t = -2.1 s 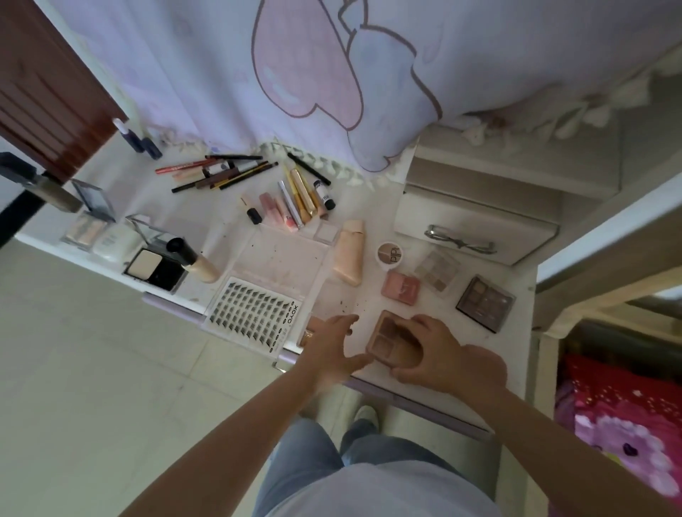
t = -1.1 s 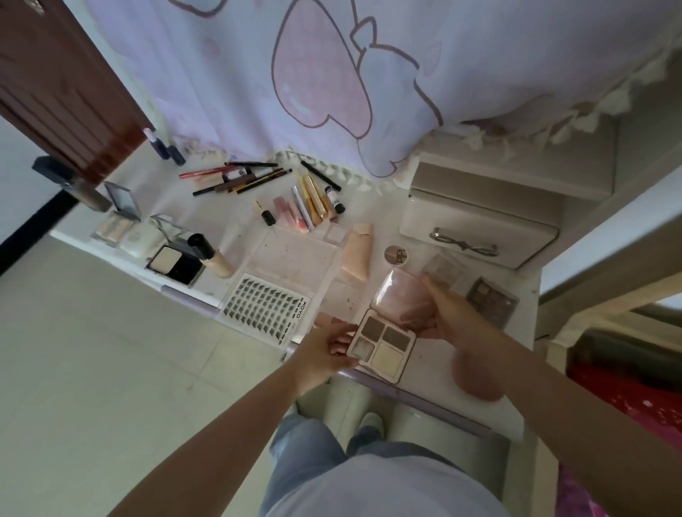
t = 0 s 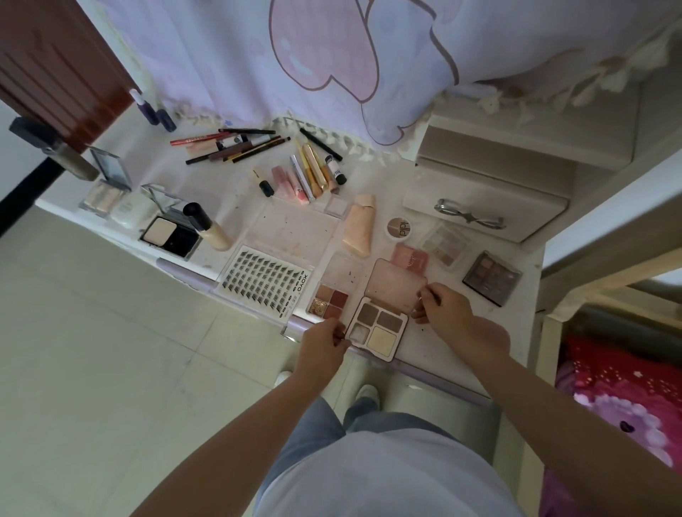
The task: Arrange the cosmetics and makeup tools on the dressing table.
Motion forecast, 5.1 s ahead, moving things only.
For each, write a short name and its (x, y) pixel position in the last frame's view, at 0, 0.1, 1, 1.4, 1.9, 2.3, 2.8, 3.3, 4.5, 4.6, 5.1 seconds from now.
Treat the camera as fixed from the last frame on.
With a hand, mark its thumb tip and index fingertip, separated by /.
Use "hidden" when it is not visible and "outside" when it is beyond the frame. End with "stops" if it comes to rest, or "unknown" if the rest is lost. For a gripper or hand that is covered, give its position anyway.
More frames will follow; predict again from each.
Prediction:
round pink powder compact: (491, 336) (491, 336) (477, 336) (474, 322) (462, 442) (435, 413) (495, 337) (535, 357) stops
dark nine-pan eyeshadow palette: (491, 277) (491, 277) (491, 277) (491, 277) (491, 277) (491, 277) (491, 277) (487, 278) (578, 312) (579, 317) (535, 368)
left hand: (347, 337)/(343, 325) (347, 335)/(343, 325) (422, 339)/(417, 299) (422, 338)/(422, 285) (428, 415)/(429, 336) (405, 397)/(403, 368) (409, 357)/(405, 344) (423, 353)/(411, 334) (527, 331)/(541, 265) (541, 346)/(542, 270) (489, 386)/(493, 335)
right hand: (423, 291)/(414, 300) (423, 291)/(415, 301) (456, 357)/(466, 307) (440, 337)/(442, 292) (442, 358)/(446, 340) (453, 330)/(444, 339) (460, 300)/(452, 313) (482, 304)/(487, 265) (573, 338)/(564, 280) (570, 340)/(557, 285) (566, 321)/(543, 331)

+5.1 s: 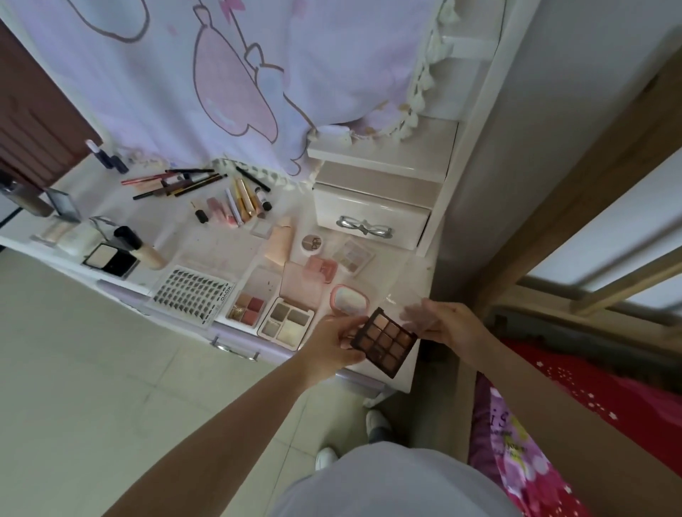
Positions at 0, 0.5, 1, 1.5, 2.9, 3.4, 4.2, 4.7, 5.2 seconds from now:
dark nine-pan eyeshadow palette: (388, 338) (383, 357) (380, 350) stops
clear pastel eyeshadow palette: (353, 256) (353, 256) (353, 256) (353, 256) (382, 233) (387, 240) (394, 284) stops
left hand: (361, 360)/(369, 320) (359, 375)/(357, 358) (364, 375)/(364, 366) (339, 337)/(339, 326) (360, 245)/(371, 208) (362, 256)/(364, 227) (378, 287)/(375, 272) (318, 238)/(318, 229) (276, 238)/(280, 228)
right hand: (419, 301)/(402, 310) (406, 306)/(396, 321) (404, 297)/(398, 310) (374, 268)/(374, 266) (391, 236)/(383, 212) (426, 213)/(418, 213) (416, 256)/(413, 264) (383, 253)/(384, 252) (320, 274)/(319, 259)

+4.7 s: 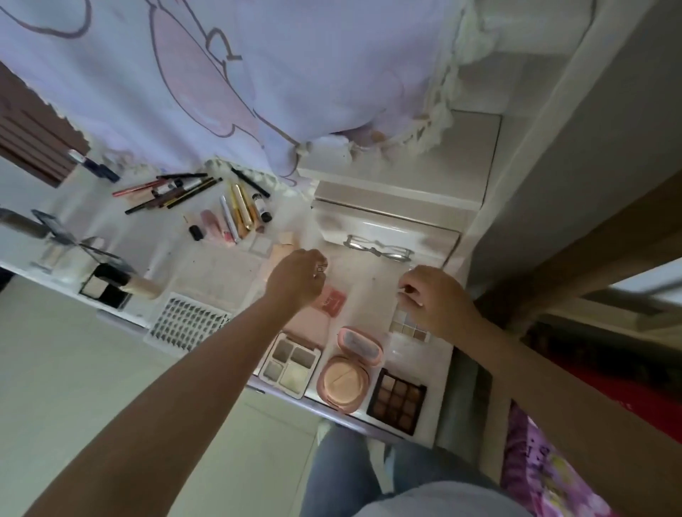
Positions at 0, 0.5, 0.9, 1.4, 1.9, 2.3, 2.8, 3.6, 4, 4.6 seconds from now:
small pink blush compact: (330, 301) (325, 291) (310, 249) (234, 203) (238, 194) (213, 202) (281, 242) (353, 305) (328, 298) (328, 298)
small round white concealer pot: (317, 263) (317, 263) (317, 263) (317, 263) (317, 263) (317, 263) (317, 262) (318, 262) (324, 256) (310, 243)
round lid with black lettering: (316, 262) (316, 262) (316, 262) (316, 262) (316, 262) (316, 262) (318, 262) (321, 263) (329, 258) (321, 248)
left hand: (321, 268)/(321, 254) (273, 266)/(279, 251) (278, 256)/(289, 229) (241, 208)/(236, 185) (241, 216)/(261, 184) (237, 231)/(250, 181) (280, 264)/(302, 226) (315, 276)/(321, 249) (321, 269)/(329, 239) (312, 258)/(325, 221)
right hand: (398, 291)/(400, 287) (327, 303)/(327, 284) (315, 273)/(314, 247) (251, 226)/(249, 203) (263, 218)/(256, 200) (220, 236)/(221, 212) (322, 214)/(304, 213) (385, 272)/(387, 276) (344, 263)/(349, 264) (319, 229)/(314, 242)

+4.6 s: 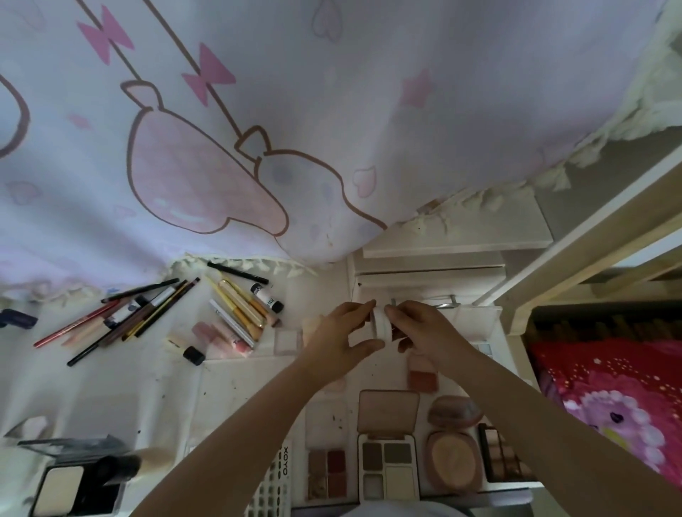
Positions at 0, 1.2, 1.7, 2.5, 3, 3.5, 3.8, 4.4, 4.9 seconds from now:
small round white concealer pot: (380, 324) (364, 345) (357, 337) (370, 331) stops
round lid with black lettering: (387, 324) (370, 345) (385, 329) (379, 376) stops
peach cosmetic tube: (311, 328) (311, 328) (311, 328) (311, 328) (317, 338) (342, 341) (345, 330) (326, 351) (332, 360)
left hand: (381, 338)/(374, 294) (358, 328)/(355, 336) (340, 317)/(358, 346) (357, 311)/(359, 323) (343, 358)/(300, 345) (343, 360)/(331, 336) (345, 332)/(340, 321) (322, 351)/(327, 346) (322, 355)/(311, 362)
right hand: (381, 305)/(383, 321) (365, 316)/(351, 342) (371, 334)/(369, 302) (404, 361)/(399, 358) (365, 338)/(368, 343) (340, 304)/(355, 329) (348, 302)/(352, 318) (345, 322)/(334, 311) (344, 326)/(338, 330)

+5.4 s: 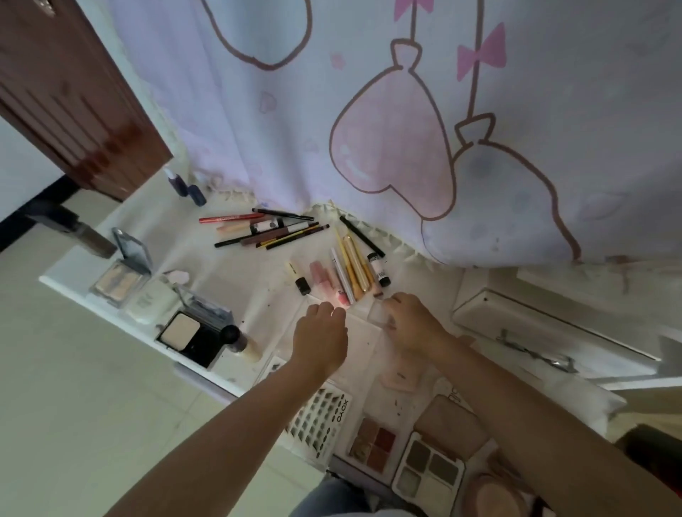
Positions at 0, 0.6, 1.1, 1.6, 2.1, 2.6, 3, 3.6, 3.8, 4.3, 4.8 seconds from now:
small clear square case with white powder: (379, 313) (389, 327) (399, 313) (349, 266) (391, 305) (414, 314) stops
small pale bottle with black cap: (378, 270) (378, 270) (378, 270) (378, 270) (378, 270) (378, 270) (378, 270) (384, 269) (368, 254) (268, 216) (92, 148)
left hand: (344, 319)/(340, 303) (375, 340)/(373, 302) (386, 334)/(382, 315) (330, 273)/(334, 260) (377, 316)/(394, 287) (408, 317)/(402, 305) (384, 309)/(387, 300) (301, 266)/(307, 254) (314, 258)/(319, 227) (264, 220)/(257, 224) (97, 152)/(73, 172)
right hand: (389, 319)/(384, 303) (398, 349)/(384, 316) (419, 309)/(399, 293) (373, 255)/(362, 262) (426, 277)/(412, 289) (436, 321)/(435, 320) (419, 337)/(424, 332) (385, 276)/(394, 282) (372, 244)/(375, 253) (272, 187)/(267, 215) (85, 118)/(99, 144)

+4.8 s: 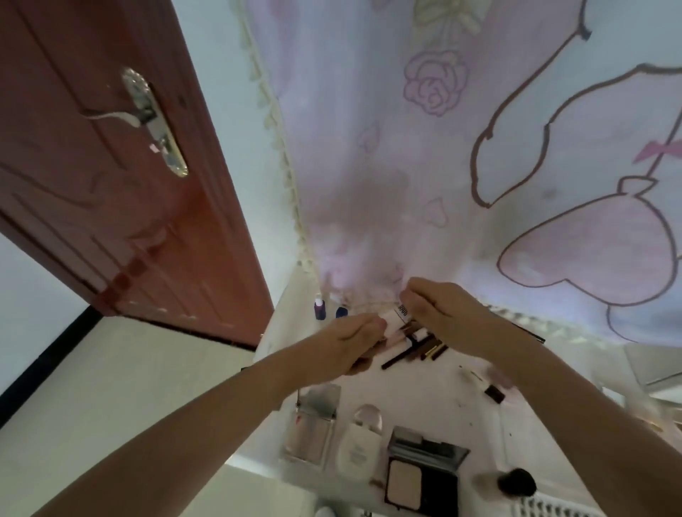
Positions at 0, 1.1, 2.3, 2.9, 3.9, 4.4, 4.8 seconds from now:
small pale bottle with black cap: (395, 318) (377, 252) (343, 300) (311, 325) (307, 315) (305, 318) (303, 322)
peach and brown lip gloss tube: (395, 341) (395, 341) (395, 341) (395, 341) (384, 318) (407, 283) (408, 267)
left hand: (388, 318)/(380, 346) (373, 256)/(365, 261) (331, 308)/(336, 307) (307, 332)/(308, 321) (326, 307)/(331, 296) (397, 271)/(382, 273) (390, 267)/(368, 284)
right hand: (388, 291)/(411, 314) (385, 251)/(384, 220) (362, 300)/(347, 290) (405, 346)/(400, 340) (392, 314)/(390, 314) (434, 248)/(418, 255) (422, 231)/(428, 261)

